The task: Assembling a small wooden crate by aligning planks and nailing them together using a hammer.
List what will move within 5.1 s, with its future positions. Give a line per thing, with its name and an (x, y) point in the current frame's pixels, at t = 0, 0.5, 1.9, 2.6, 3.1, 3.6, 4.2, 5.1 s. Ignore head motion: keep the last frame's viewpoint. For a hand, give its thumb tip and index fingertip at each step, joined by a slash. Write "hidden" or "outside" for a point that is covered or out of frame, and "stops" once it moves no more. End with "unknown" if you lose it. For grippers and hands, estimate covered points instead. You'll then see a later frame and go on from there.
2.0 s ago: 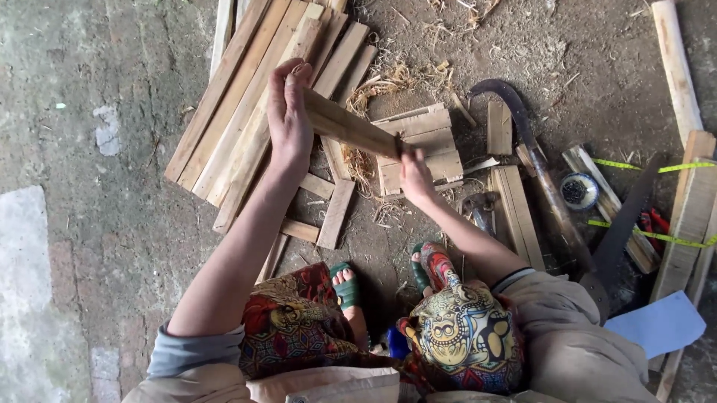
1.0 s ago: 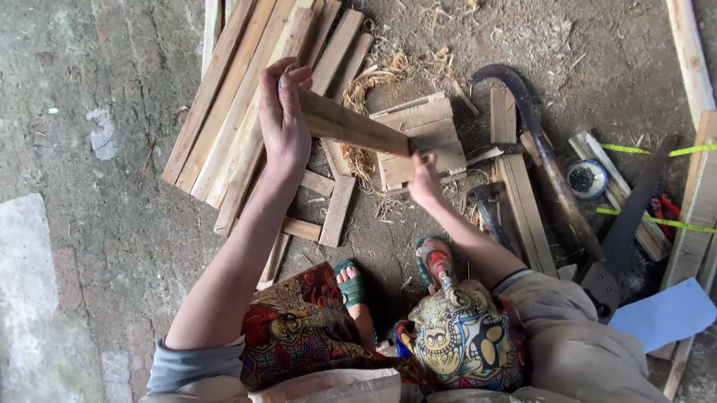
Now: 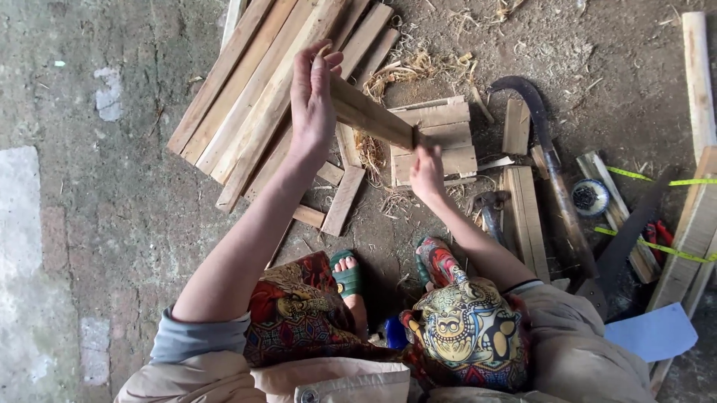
bundle of wooden slats: (370, 116) (368, 118) (373, 117) (392, 136) (393, 135) (389, 137) (392, 139) (389, 111)
slim metal file: (417, 139) (425, 147) (396, 121) (431, 138) (435, 136) (426, 137) (444, 112) (426, 115)
left hand: (321, 63)/(333, 43) (310, 61)/(322, 43) (346, 87)/(333, 50) (362, 121)/(356, 100) (363, 114)/(361, 100) (364, 118)/(360, 114) (366, 115)/(372, 116) (327, 124)/(342, 29)
right hand: (411, 157)/(405, 146) (423, 165)/(419, 140) (399, 147)/(393, 123) (428, 155)/(425, 128) (430, 153)/(428, 131) (428, 157)/(424, 136) (442, 132)/(437, 112) (422, 128)/(420, 99)

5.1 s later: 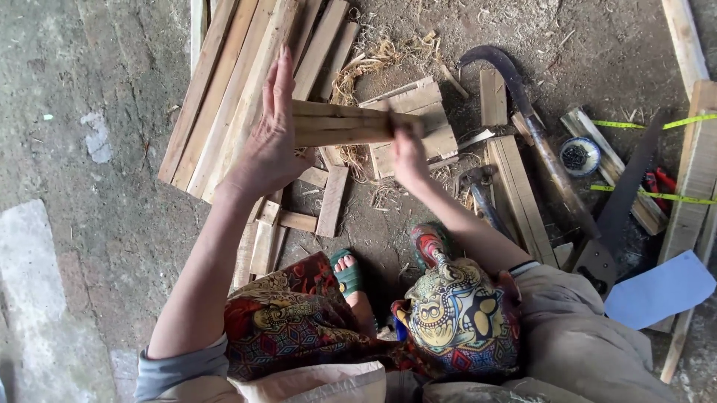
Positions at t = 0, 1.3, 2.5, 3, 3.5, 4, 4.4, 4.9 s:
bundle of wooden slats: (350, 124) (350, 142) (352, 139) (347, 133) (340, 135) (332, 139) (334, 137) (338, 140)
slim metal file: (392, 121) (341, 115) (423, 141) (347, 94) (333, 91) (317, 98) (322, 96) (335, 99)
left hand: (293, 146)/(287, 56) (319, 145)/(293, 73) (307, 147)/(297, 66) (312, 134)/(306, 80) (297, 132)/(273, 64) (283, 136)/(267, 69) (284, 143)/(271, 68) (287, 143)/(273, 70)
right hand: (392, 134)/(383, 107) (354, 144)/(344, 119) (422, 157)/(416, 132) (366, 131)/(354, 100) (353, 125)/(339, 94) (341, 130)/(328, 106) (342, 136)/(327, 101) (355, 136)/(340, 103)

